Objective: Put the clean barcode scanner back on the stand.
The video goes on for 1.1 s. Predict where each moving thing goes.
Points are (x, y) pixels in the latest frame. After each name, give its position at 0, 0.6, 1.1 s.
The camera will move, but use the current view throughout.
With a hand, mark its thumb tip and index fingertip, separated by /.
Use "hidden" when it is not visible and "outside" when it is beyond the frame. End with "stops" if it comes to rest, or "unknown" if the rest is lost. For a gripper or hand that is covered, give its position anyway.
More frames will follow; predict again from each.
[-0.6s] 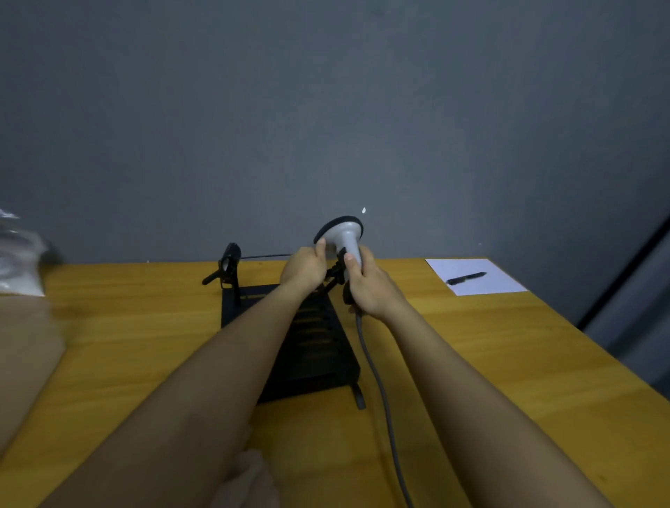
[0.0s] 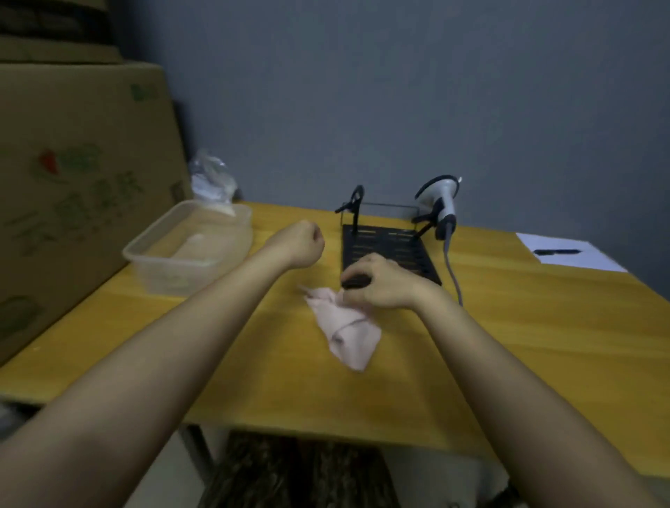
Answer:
pink cloth: (345, 328) (274, 250) (207, 252)
left hand: (319, 236)/(318, 246) (203, 220)/(213, 231) (156, 202)/(163, 203)
right hand: (336, 296)/(338, 276) (261, 256)/(256, 235) (179, 240)/(200, 236)

